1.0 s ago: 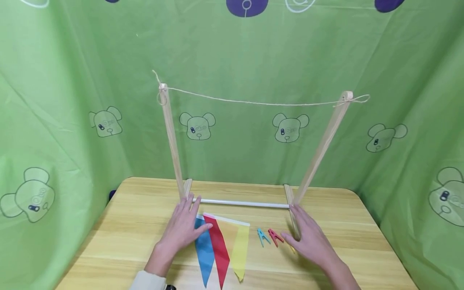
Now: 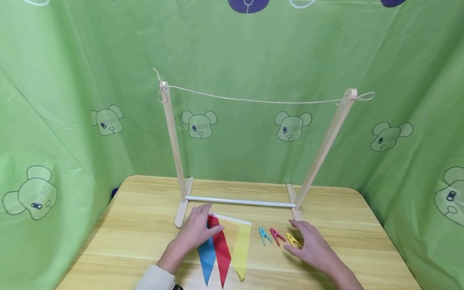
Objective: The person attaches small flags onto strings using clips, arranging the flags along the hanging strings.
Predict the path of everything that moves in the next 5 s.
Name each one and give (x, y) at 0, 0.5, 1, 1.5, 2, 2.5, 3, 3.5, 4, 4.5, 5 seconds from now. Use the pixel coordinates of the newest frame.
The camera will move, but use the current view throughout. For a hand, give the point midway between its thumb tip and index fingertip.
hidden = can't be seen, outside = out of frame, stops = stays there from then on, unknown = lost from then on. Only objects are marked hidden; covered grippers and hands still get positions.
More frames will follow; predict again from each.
left hand: (229, 213) (232, 214) (234, 216) (236, 221) stops
right hand: (296, 230) (298, 235) (301, 238) (302, 243) stops

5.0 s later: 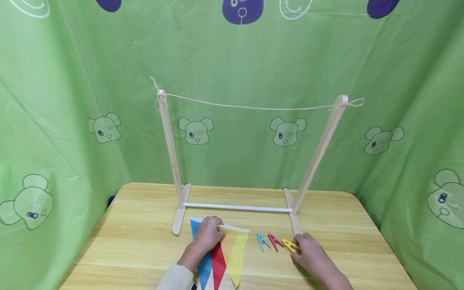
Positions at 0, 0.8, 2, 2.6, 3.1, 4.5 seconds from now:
yellow triangular flag: (235, 249) (235, 248) (234, 243) (233, 240) (233, 235) (235, 222)
yellow clothespin: (290, 246) (289, 243) (291, 236) (292, 233) (292, 227) (291, 211)
left hand: (236, 230) (235, 231) (232, 226) (234, 225) (237, 220) (236, 211)
right hand: (302, 248) (302, 245) (304, 238) (305, 234) (304, 227) (305, 212)

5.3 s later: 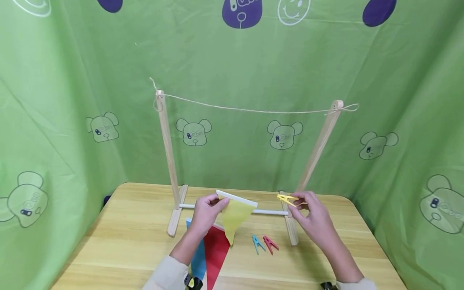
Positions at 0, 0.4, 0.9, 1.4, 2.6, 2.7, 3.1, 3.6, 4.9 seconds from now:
yellow triangular flag: (234, 214) (237, 210) (243, 202) (250, 194) (264, 179) (265, 178) (271, 170) (278, 160) (295, 144)
yellow clothespin: (287, 199) (290, 192) (291, 184) (293, 175) (309, 152) (310, 149) (314, 142) (318, 131) (325, 105)
left hand: (236, 204) (239, 198) (243, 191) (251, 183) (265, 162) (265, 161) (271, 153) (278, 143) (292, 127)
right hand: (301, 201) (303, 194) (306, 185) (309, 177) (325, 154) (327, 152) (330, 144) (334, 131) (341, 105)

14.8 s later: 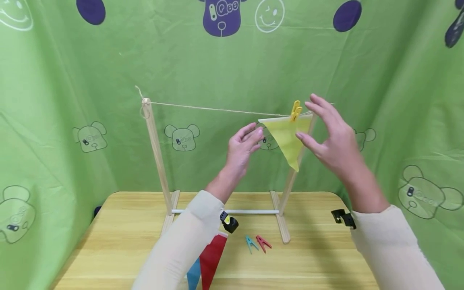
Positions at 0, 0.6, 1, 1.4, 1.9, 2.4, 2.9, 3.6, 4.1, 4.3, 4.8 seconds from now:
left hand: (270, 128) (251, 140) (242, 152) (237, 161) (229, 174) (223, 188) (217, 199) (213, 216) (210, 222) (211, 223) (212, 225)
right hand: (312, 120) (309, 149) (300, 166) (292, 176) (285, 187) (279, 198) (274, 212) (272, 231) (271, 239) (272, 240) (271, 243)

